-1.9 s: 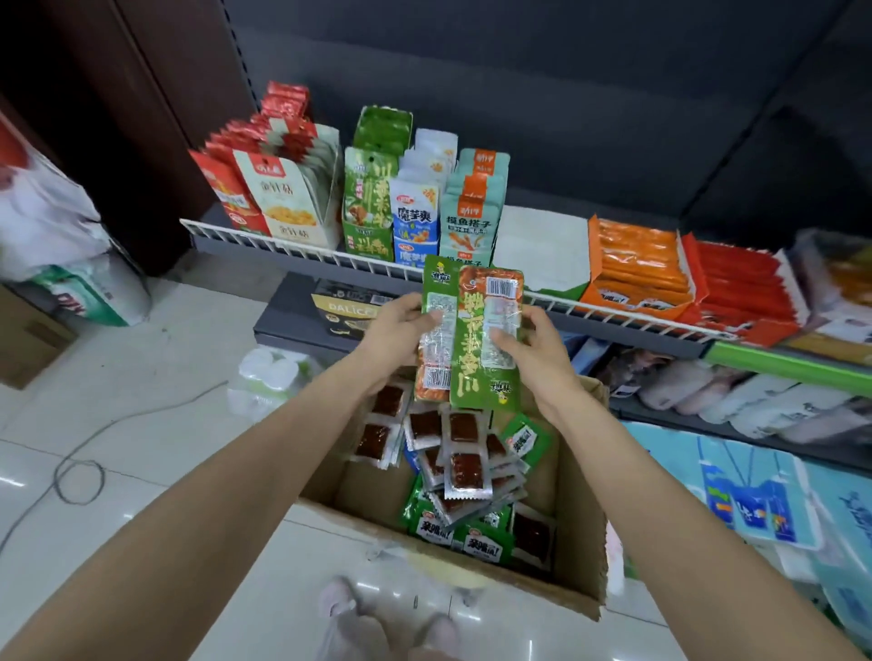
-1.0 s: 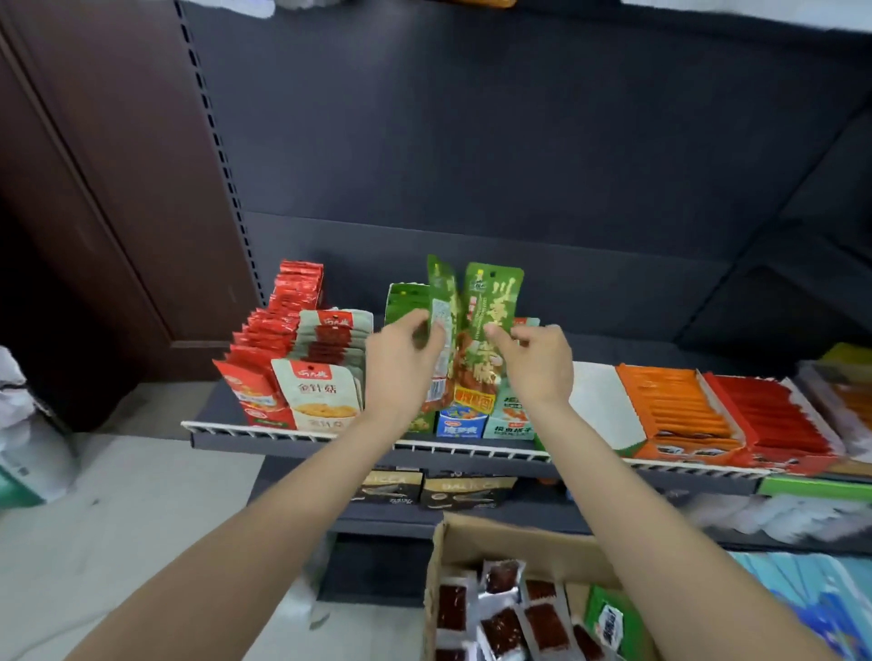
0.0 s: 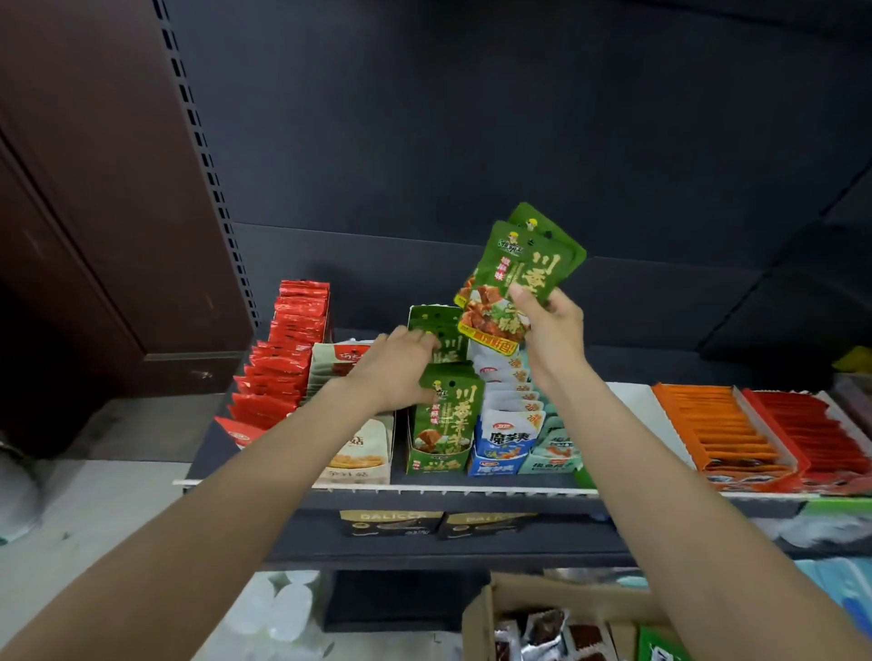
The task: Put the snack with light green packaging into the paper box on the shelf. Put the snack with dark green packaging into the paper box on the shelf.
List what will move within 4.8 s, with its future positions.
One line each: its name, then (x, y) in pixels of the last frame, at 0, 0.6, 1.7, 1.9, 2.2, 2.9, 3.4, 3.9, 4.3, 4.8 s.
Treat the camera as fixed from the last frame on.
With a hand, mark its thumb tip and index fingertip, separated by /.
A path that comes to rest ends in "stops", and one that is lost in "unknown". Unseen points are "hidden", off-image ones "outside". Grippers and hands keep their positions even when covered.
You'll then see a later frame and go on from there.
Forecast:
light green snack pouch: (534, 252) (439, 346) hidden hidden hidden hidden hidden hidden hidden hidden
light green snack pouch: (512, 286) (439, 354) hidden hidden hidden hidden hidden hidden hidden hidden
bunch of dark green twin snack packets: (586, 641) (586, 641) (586, 641) (586, 641) outside (577, 628) (604, 570) (625, 497) (632, 401) (603, 401)
left hand: (441, 390)/(443, 340) (429, 397)/(437, 366) (625, 620)/(624, 598) outside/(556, 656) outside outside (641, 617)/(633, 604) (633, 507)/(620, 427) (626, 377)/(627, 364) (591, 386)/(589, 370)
right hand: (509, 287)/(506, 283) (453, 342)/(447, 326) (646, 624)/(626, 621) outside outside outside/(634, 658) (685, 602)/(662, 594) (666, 523)/(652, 498) (666, 397)/(653, 380) (632, 394)/(612, 377)

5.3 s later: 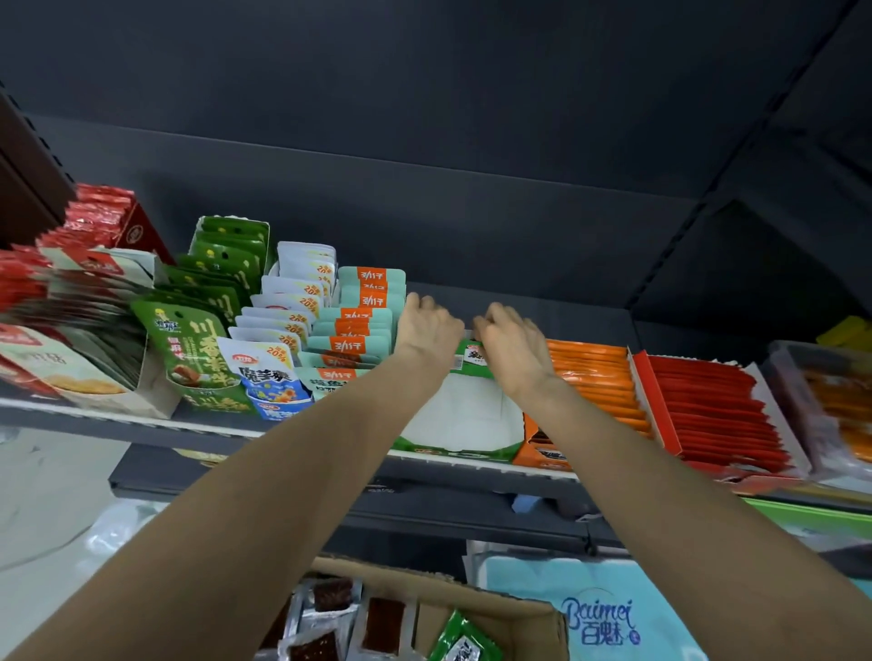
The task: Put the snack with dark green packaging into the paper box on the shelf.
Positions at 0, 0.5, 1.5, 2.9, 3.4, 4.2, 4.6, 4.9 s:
bunch of dark green twin snack packets: hidden outside outside outside (403, 574) (487, 405) (482, 362) (469, 356)
left hand: (431, 345)/(439, 322) (452, 456)/(458, 433) outside/(315, 631) outside/(357, 633) (388, 574)/(366, 456) (486, 407)/(461, 363) (463, 357)/(471, 332) (425, 328)/(449, 315)
right hand: (495, 344)/(479, 320) (500, 466)/(480, 446) outside (379, 648)/(375, 608) (437, 514)/(421, 532) (494, 445)/(544, 357) (499, 346)/(489, 327) (497, 339)/(487, 332)

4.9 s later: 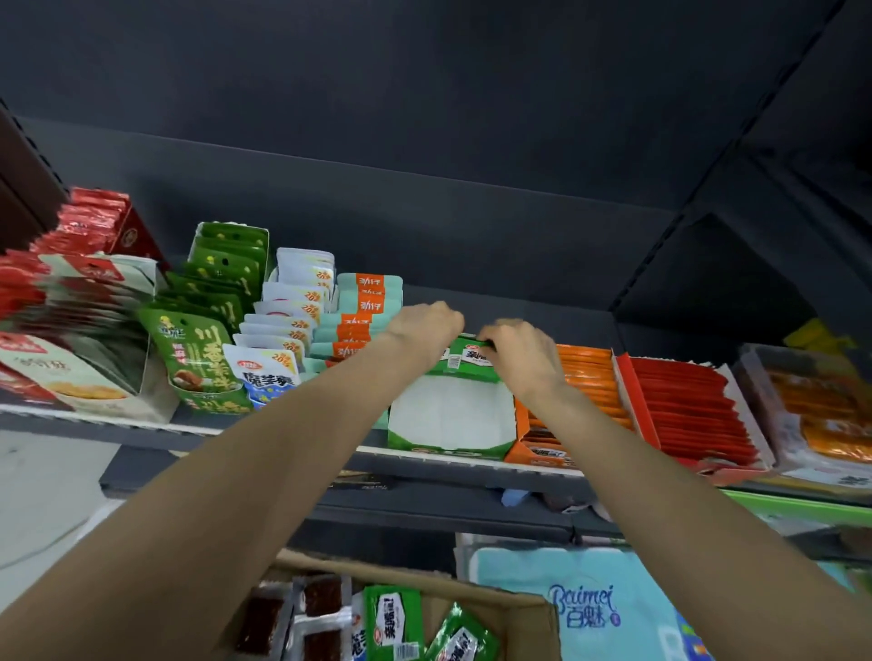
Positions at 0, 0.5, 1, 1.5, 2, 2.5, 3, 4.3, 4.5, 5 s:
dark green twin snack packet: (392, 624) (392, 624) (392, 624) (392, 624) (401, 653) (351, 641) (371, 613) (463, 366) (466, 368) (458, 368)
dark green twin snack packet: (461, 639) (461, 639) (461, 639) (461, 639) (461, 639) (457, 649) (439, 611) (467, 360) (470, 362) hidden
left hand: (422, 332)/(444, 320) (428, 347)/(447, 310) (430, 459)/(437, 437) outside/(348, 657) (381, 624)/(348, 629) (341, 653)/(334, 628) (339, 625)/(354, 609) (420, 340)/(443, 323) (424, 348)/(448, 330) (445, 409)/(462, 377)
right hand: (490, 343)/(480, 336) (485, 352)/(474, 324) (461, 497)/(445, 479) outside/(434, 644) outside outside (435, 622)/(439, 609) (489, 356)/(487, 349) (495, 363)/(486, 358) (487, 407)/(479, 378)

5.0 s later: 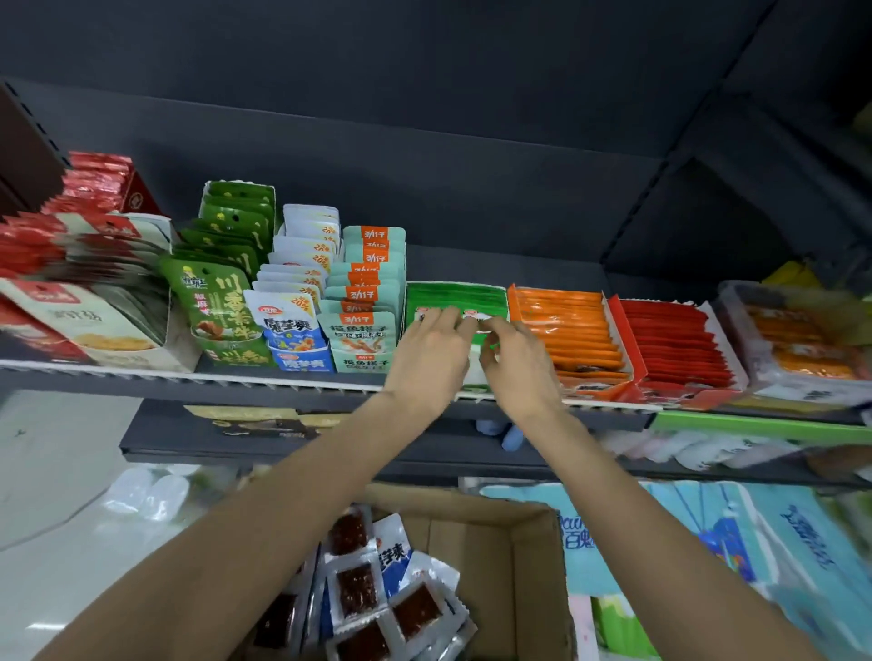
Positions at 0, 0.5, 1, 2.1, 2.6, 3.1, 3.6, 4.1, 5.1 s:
bunch of dark green twin snack packets: (392, 627) (392, 627) (409, 617) (419, 427) (453, 364) (458, 329) stops
bunch of dark green twin snack packets: hidden hidden hidden (418, 631) (418, 631) (418, 631) (418, 631) (418, 631) (435, 580)
left hand: (452, 346)/(467, 318) (364, 569)/(372, 544) (360, 630)/(364, 576) (368, 422)/(388, 420) (426, 369)/(444, 373) (433, 308)/(445, 275) (426, 311)/(437, 298) (437, 426)/(441, 411) outside/(408, 614)
right hand: (491, 344)/(481, 320) (424, 584)/(423, 560) (421, 624)/(430, 594) (413, 425)/(424, 452) (454, 349)/(468, 352) (456, 303)/(459, 301) (478, 321)/(466, 304) (473, 442)/(459, 428) (440, 615)/(436, 631)

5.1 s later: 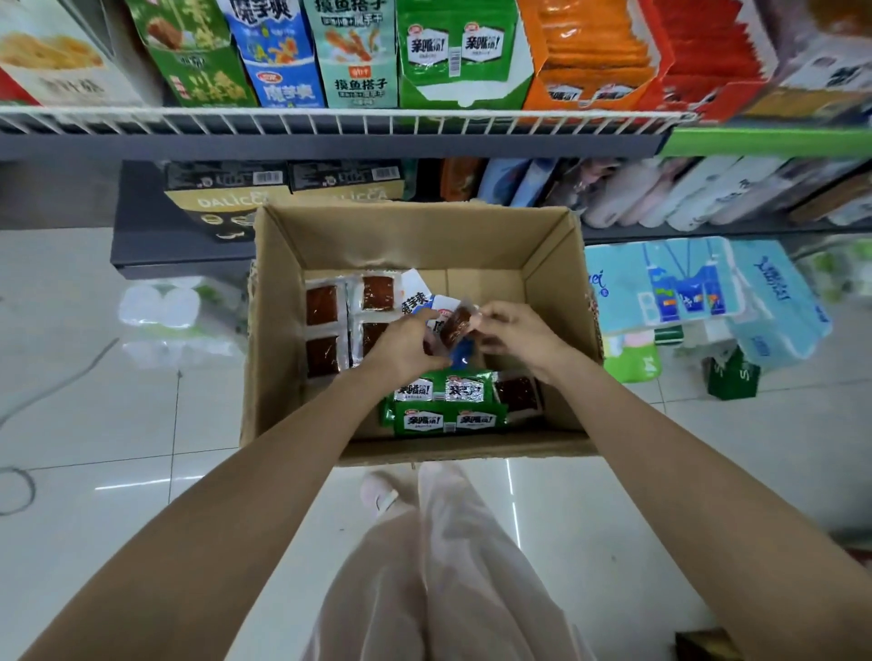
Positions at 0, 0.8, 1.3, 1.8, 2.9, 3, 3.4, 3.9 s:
bunch of dark green twin snack packets: (454, 330) (383, 284) (418, 233) (425, 174) (460, 61) (460, 64) (469, 51) (460, 55)
dark green twin snack packet: (443, 390) (468, 322) (465, 225) (479, 147) (465, 29) (465, 31) hidden hidden
left hand: (450, 358)/(440, 331) (362, 270)/(367, 263) (391, 213)/(403, 206) (402, 140)/(407, 129) (423, 8)/(433, 15) (427, 21)/(432, 27) (420, 95)/(441, 62) (433, 283)/(424, 278)
right hand: (471, 315)/(470, 326) (470, 313)/(477, 302) (443, 237)/(460, 189) (478, 127)/(471, 99) (507, 20)/outside (507, 35)/(482, 4) (499, 49)/(503, 13) (459, 315)/(456, 301)

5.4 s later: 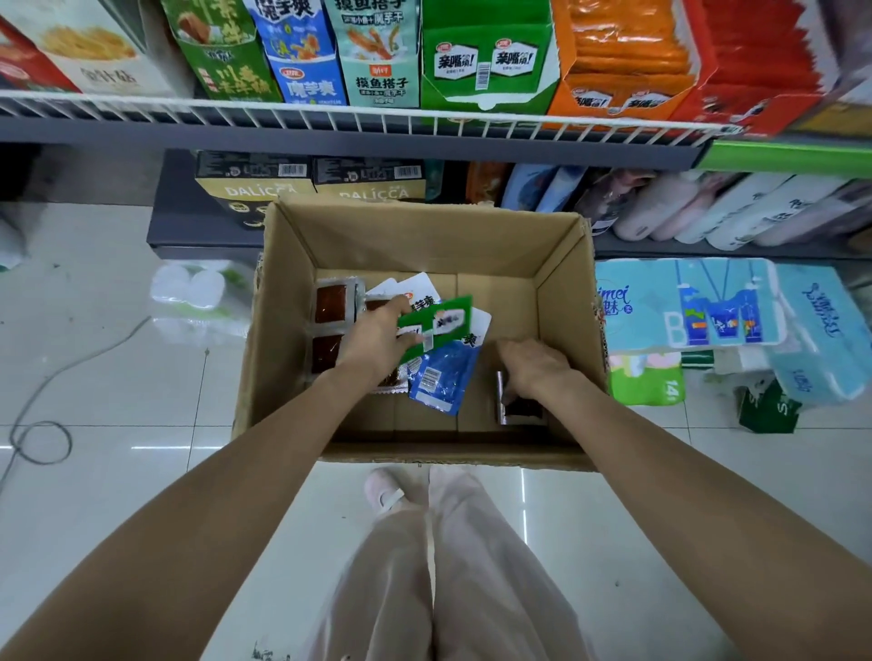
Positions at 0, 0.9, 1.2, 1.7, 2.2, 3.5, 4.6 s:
dark green twin snack packet: (431, 328) (377, 182) (368, 131) (457, 68) (505, 8) (482, 68) (482, 68)
dark green twin snack packet: (520, 401) (453, 183) (431, 134) (466, 89) (502, 33) (482, 75) (482, 75)
left hand: (418, 331)/(408, 313) (383, 207)/(379, 183) (385, 174)/(381, 131) (443, 41)/outside outside (413, 291)/(424, 262) (369, 345)/(383, 313)
right hand: (507, 397)/(500, 354) (447, 177)/(441, 134) (420, 104)/(444, 75) (450, 48)/outside (528, 0)/outside (454, 282)/(449, 277) (404, 326)/(419, 307)

